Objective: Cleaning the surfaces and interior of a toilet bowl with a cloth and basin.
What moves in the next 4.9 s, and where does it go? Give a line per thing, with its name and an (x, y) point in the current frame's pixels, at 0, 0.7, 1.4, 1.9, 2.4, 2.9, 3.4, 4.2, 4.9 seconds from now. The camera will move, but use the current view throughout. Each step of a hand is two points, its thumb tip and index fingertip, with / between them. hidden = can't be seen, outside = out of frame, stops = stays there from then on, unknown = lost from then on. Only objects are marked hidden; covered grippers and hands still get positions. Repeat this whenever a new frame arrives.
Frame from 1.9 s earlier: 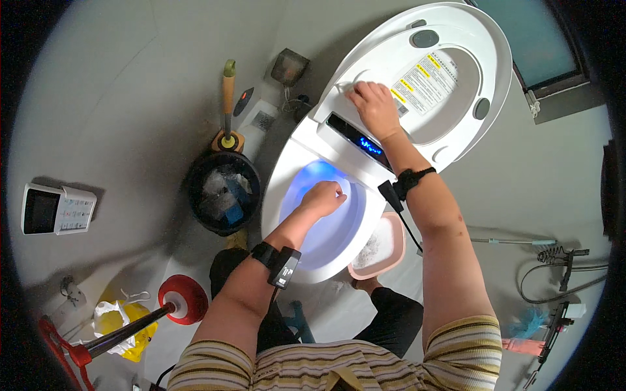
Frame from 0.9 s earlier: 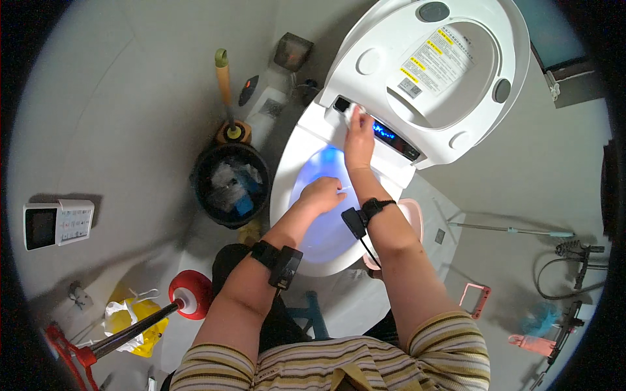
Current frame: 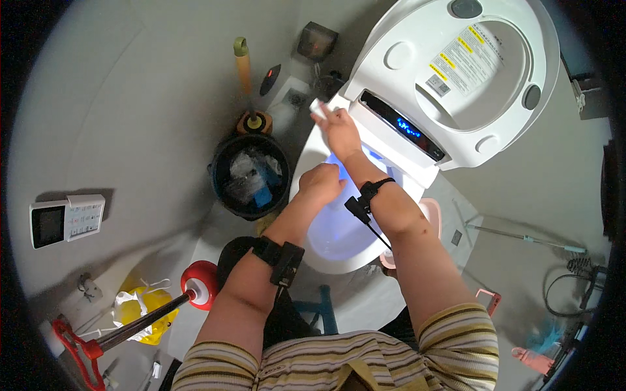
small white cleaning cloth: (318, 107) (371, 157) (442, 181) (424, 162) (421, 167) (436, 144) (436, 145) (399, 182) (408, 175)
left hand: (342, 183)/(335, 174) (347, 187)/(338, 178) (302, 177)/(278, 154) (300, 179)/(279, 172) (294, 174)/(272, 168) (289, 174)/(269, 168) (291, 177)/(270, 169) stops
right hand: (328, 127)/(316, 108) (372, 164)/(368, 153) (439, 192)/(444, 180) (416, 182)/(420, 164) (421, 177)/(425, 165) (429, 154)/(434, 146) (436, 145)/(437, 142) (397, 194)/(400, 185) (405, 179)/(405, 176)

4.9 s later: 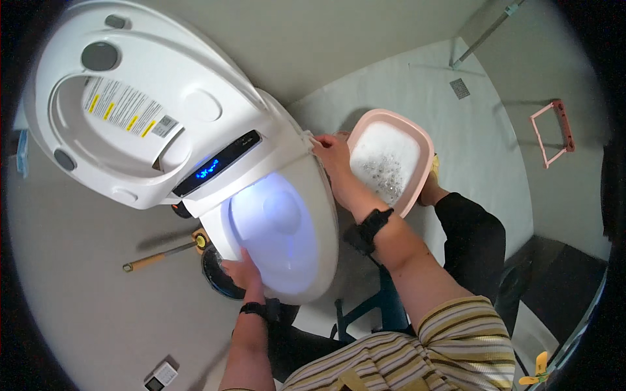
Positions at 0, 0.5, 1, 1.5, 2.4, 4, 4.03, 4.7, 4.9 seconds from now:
small white cleaning cloth: (311, 139) (297, 116) (302, 117) (306, 136) (279, 102) (297, 159) (298, 162) (322, 152) (328, 145)
right hand: (311, 147)/(313, 141) (304, 123)/(299, 117) (309, 126)/(306, 120) (312, 143)/(307, 138) (285, 114)/(276, 102) (293, 177)/(284, 158) (293, 183)/(283, 164) (326, 164)/(316, 155) (337, 152)/(331, 145)

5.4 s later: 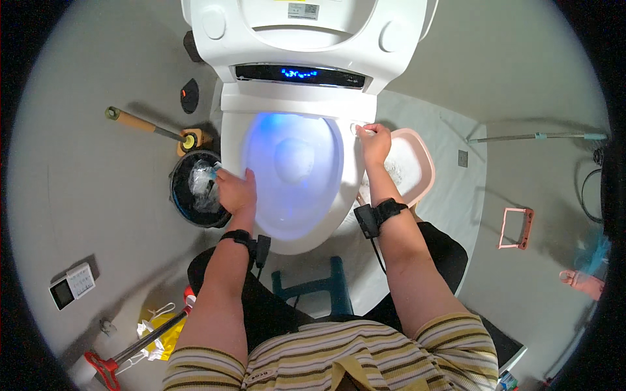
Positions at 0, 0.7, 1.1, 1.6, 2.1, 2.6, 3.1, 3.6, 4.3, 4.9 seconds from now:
small white cleaning cloth: (360, 129) (364, 131) (359, 132) (370, 135) (353, 126) (343, 124) (334, 124) (364, 131) (372, 116) (369, 97)
right hand: (358, 129)/(367, 129) (365, 126)/(367, 132) (360, 127)/(363, 132) (370, 130)/(371, 136) (353, 125)/(357, 126) (342, 123)/(347, 126) (334, 123)/(338, 127) (362, 125)/(367, 129) (371, 112)/(373, 114) (369, 96)/(367, 88)

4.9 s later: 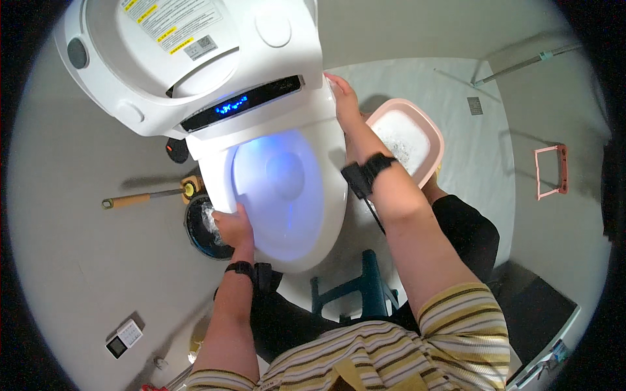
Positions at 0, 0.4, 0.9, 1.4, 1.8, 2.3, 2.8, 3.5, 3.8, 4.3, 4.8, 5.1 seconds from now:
small white cleaning cloth: (330, 84) (324, 163) (331, 168) (341, 171) (342, 166) (339, 169) (343, 160) (342, 118) (330, 120) (321, 125) (345, 119) (387, 136)
right hand: (329, 83)/(324, 75) (326, 169)/(339, 144) (327, 172)/(346, 145) (332, 177)/(351, 158) (337, 169)/(345, 162) (332, 173)/(339, 173) (337, 163)/(345, 160) (331, 117)/(340, 111) (322, 117)/(332, 115) (313, 124)/(347, 114) (341, 114)/(350, 108) (381, 121)/(384, 123)

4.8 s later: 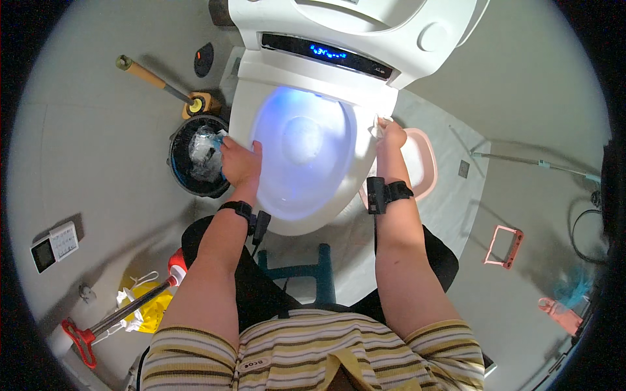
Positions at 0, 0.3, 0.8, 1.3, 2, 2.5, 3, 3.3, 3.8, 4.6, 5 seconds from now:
small white cleaning cloth: (379, 124) (399, 155) (390, 171) (386, 170) (380, 168) (380, 172) (381, 177) (386, 179) (391, 176) (388, 171) (348, 169)
left hand: (255, 143)/(231, 144) (250, 143)/(225, 144) (246, 146)/(221, 146) (238, 147)/(213, 146) (244, 148)/(219, 146) (241, 148)/(216, 148) (245, 146)/(222, 147) (250, 144)/(227, 146) (250, 144)/(227, 145) (251, 143)/(227, 144) (300, 145)/(284, 131)
right hand: (380, 118)/(387, 118) (403, 142)/(401, 144) (384, 170)/(407, 165) (374, 169)/(377, 156) (386, 158)/(377, 158) (360, 174)/(367, 168) (389, 167)/(381, 168) (391, 165)/(388, 164) (400, 162)/(393, 168) (397, 166)/(394, 160) (349, 169)/(351, 157)

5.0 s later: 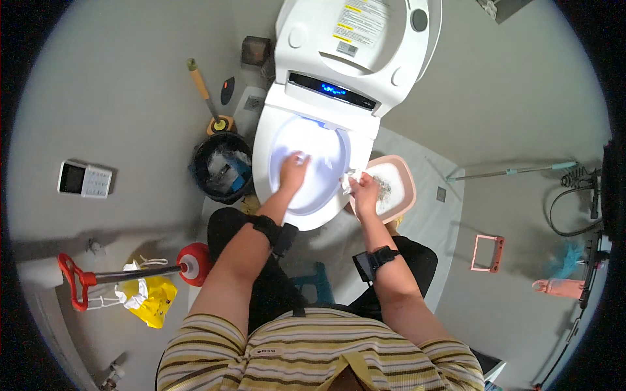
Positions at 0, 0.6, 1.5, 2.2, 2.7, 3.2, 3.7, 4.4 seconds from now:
small white cleaning cloth: (349, 182) (338, 174) (332, 154) (383, 51) outside outside (303, 32) (317, 89)
left hand: (313, 160)/(299, 152) (339, 162)/(338, 169) (350, 166)/(349, 150) (321, 146)/(321, 146) (326, 140)/(328, 142) (327, 142)/(329, 144) stops
right hand: (350, 181)/(351, 172) (348, 170)/(348, 162) (350, 154)/(334, 151) (376, 59)/(380, 55) (416, 6)/outside outside (304, 50)/(295, 36) (330, 102)/(317, 90)

